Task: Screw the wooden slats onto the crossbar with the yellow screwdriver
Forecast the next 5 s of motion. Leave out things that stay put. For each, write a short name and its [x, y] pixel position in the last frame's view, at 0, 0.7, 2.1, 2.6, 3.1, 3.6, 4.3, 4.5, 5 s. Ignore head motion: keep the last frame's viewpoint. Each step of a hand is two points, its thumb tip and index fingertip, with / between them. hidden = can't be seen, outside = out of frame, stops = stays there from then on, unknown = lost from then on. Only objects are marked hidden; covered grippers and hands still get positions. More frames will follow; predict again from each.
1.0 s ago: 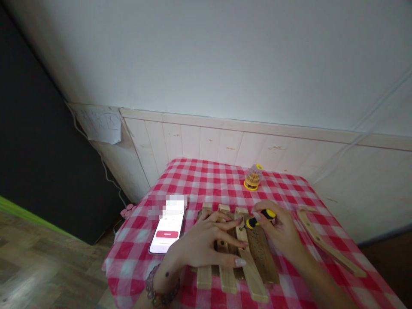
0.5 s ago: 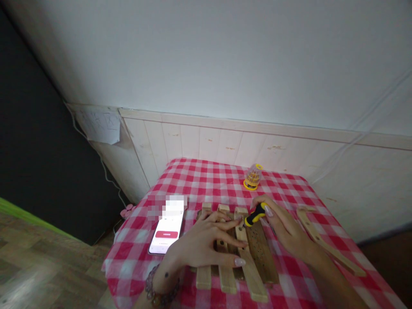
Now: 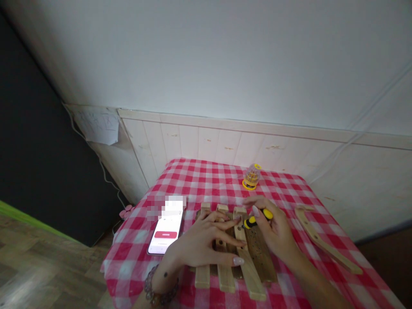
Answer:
yellow and black screwdriver: [257, 219] [251, 217] [257, 218] [249, 213] [254, 215] [256, 215] [248, 217] [249, 215] [251, 213]
right hand: [253, 205]/[249, 214] [259, 209]/[245, 215] [250, 209]/[253, 214] [256, 212]/[243, 198] [251, 207]/[256, 209] [252, 204]/[258, 209] [252, 213]/[239, 199] [252, 209]/[241, 201] [248, 205]/[244, 201]

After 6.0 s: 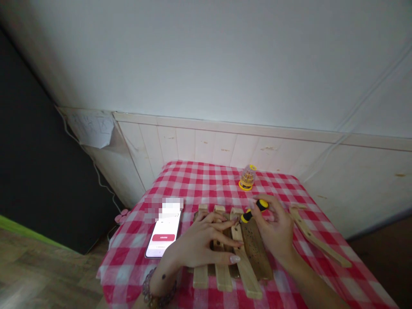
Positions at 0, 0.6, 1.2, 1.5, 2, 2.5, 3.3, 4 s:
yellow and black screwdriver: [254, 211] [287, 237] [289, 248] stops
small metal screw: hidden hidden hidden hidden hidden [252, 227] [236, 244] [236, 246]
left hand: [242, 265]/[246, 248] [229, 232]/[239, 239] [234, 252]/[240, 244] [240, 255]/[242, 253] [233, 242]/[240, 245] [234, 244]/[246, 254] [240, 273]/[252, 264] [241, 273]/[251, 262]
right hand: [253, 199]/[253, 199] [276, 215]/[280, 217] [269, 215]/[270, 219] [265, 217]/[265, 220] [264, 213]/[262, 217] [252, 216]/[253, 226] [238, 239]/[244, 252] [239, 241]/[244, 255]

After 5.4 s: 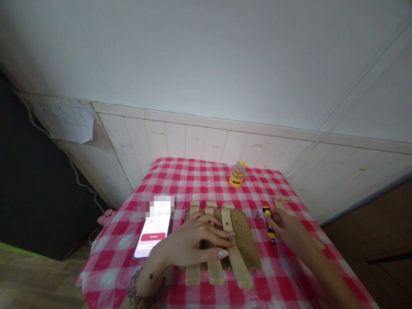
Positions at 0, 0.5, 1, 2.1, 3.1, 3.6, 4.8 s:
yellow and black screwdriver: [270, 227] [251, 229] [249, 228] [239, 220] [251, 229] [250, 230] [246, 235]
left hand: [228, 254]/[238, 248] [232, 263]/[240, 253] [232, 266]/[240, 254] [233, 264]/[240, 256] [233, 265]/[241, 257] stops
right hand: [262, 212]/[269, 220] [249, 231]/[249, 214] [247, 227]/[244, 214] [234, 222]/[232, 213] [257, 234]/[240, 226] [253, 237]/[246, 229] [253, 240]/[234, 235]

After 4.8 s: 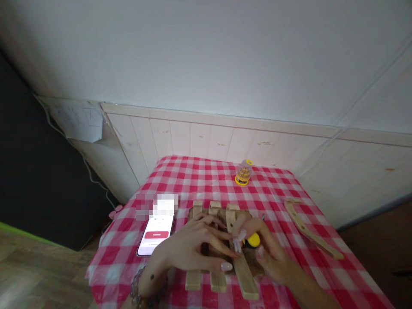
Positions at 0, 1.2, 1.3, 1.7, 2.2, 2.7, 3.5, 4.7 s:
right hand: [259, 246]/[237, 239] [257, 237]/[231, 237] [256, 254]/[236, 246] [271, 236]/[246, 231] [257, 244]/[248, 236] [259, 239]/[236, 239] [271, 241]/[242, 229] [271, 253]/[247, 252]

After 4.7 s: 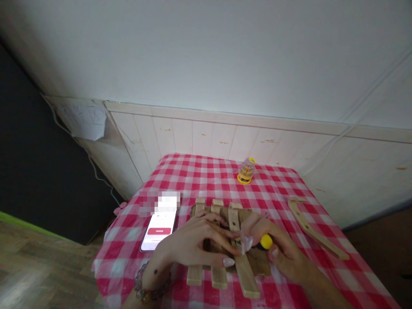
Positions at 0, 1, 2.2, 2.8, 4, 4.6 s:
right hand: [274, 251]/[249, 250] [262, 248]/[257, 235] [271, 234]/[243, 249] [284, 248]/[249, 254] [269, 258]/[254, 251] [270, 246]/[248, 259]

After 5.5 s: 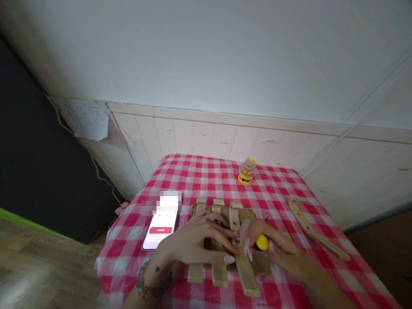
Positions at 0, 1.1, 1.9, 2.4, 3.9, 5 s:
yellow and black screwdriver: [259, 243] [255, 246] [258, 236] [256, 245] [260, 239] [256, 232]
right hand: [267, 244]/[243, 248] [270, 264]/[251, 250] [275, 234]/[243, 236] [270, 262]/[253, 249] [259, 249]/[258, 234] [264, 237]/[258, 225]

